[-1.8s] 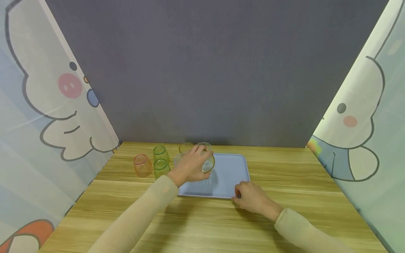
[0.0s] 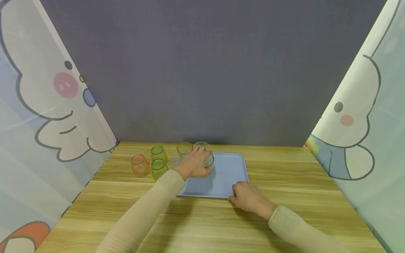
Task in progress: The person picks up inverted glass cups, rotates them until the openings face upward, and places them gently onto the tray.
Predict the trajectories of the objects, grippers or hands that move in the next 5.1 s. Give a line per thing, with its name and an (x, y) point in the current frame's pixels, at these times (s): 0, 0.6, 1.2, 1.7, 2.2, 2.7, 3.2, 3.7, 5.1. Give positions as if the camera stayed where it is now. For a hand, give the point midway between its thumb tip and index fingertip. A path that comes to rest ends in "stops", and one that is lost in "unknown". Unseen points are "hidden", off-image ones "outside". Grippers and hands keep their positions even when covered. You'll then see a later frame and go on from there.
left hand: (211, 162) (210, 163) (204, 161) (194, 158) (180, 156) (166, 158) (163, 163) stops

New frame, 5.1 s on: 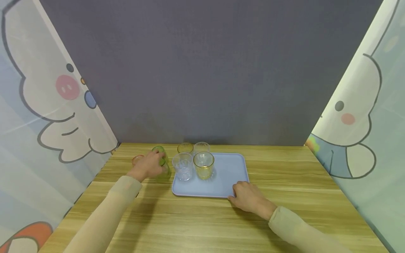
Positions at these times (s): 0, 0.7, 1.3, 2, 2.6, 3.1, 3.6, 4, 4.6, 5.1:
green glass cup: (161, 168) (161, 159) (162, 149) (165, 145) (170, 144) (173, 142) (174, 143) (176, 143) (179, 144) (182, 147)
left hand: (162, 164) (161, 155) (160, 145) (163, 140) (168, 140) (169, 138) (170, 140) (170, 140) (171, 140) (175, 144)

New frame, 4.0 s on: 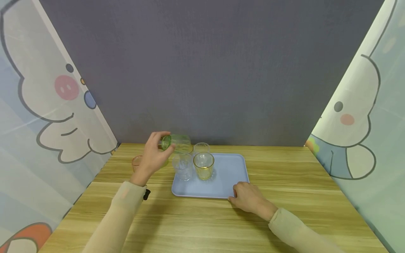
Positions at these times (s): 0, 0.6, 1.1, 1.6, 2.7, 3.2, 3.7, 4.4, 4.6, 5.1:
green glass cup: (177, 144) (180, 145) (183, 148) (186, 151) (195, 154) (198, 157) (203, 162) (205, 163) (205, 163) (208, 165)
left hand: (170, 140) (171, 141) (175, 145) (176, 146) (186, 150) (189, 153) (193, 158) (196, 159) stops
right hand: (234, 204) (234, 204) (234, 204) (234, 204) (234, 204) (233, 202) (230, 195) (227, 180) (226, 177) (226, 168)

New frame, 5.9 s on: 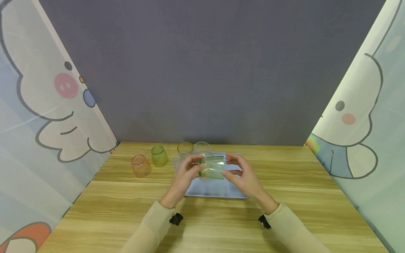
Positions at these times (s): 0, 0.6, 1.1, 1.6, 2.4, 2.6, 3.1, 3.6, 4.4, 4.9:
green glass cup: (212, 167) (215, 170) (214, 168) (213, 166) (214, 161) (214, 161) (216, 157) (219, 155) (221, 153) (223, 150)
left hand: (203, 163) (206, 166) (204, 163) (203, 160) (191, 151) (188, 149) (179, 142) (167, 138) (152, 139) (148, 143)
right hand: (224, 166) (222, 169) (222, 168) (222, 165) (223, 160) (223, 159) (225, 155) (226, 153) (227, 151) (226, 148)

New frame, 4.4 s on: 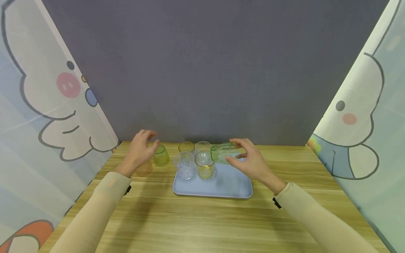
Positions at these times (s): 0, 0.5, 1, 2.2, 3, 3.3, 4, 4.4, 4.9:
green glass cup: (223, 153) (225, 150) (226, 146) (227, 144) (226, 142) (225, 141) (225, 140) (225, 140) (224, 144)
left hand: (154, 139) (149, 142) (146, 148) (142, 156) (142, 158) stops
right hand: (228, 151) (227, 148) (228, 143) (227, 141) (224, 139) (223, 137) (222, 135) (222, 136) (221, 140)

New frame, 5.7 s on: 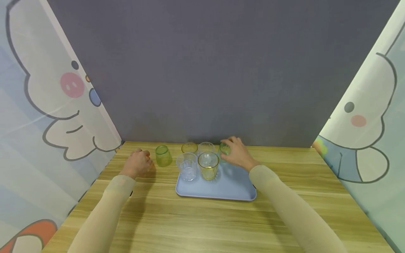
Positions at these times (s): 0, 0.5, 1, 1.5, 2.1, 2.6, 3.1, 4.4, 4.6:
orange glass cup: (146, 166) (146, 166) (146, 166) (146, 166) (147, 167) (149, 165) (150, 164) (158, 155) (160, 154)
left hand: (146, 160) (146, 160) (146, 160) (146, 159) (146, 160) (148, 160) (149, 160) (155, 150) (155, 150)

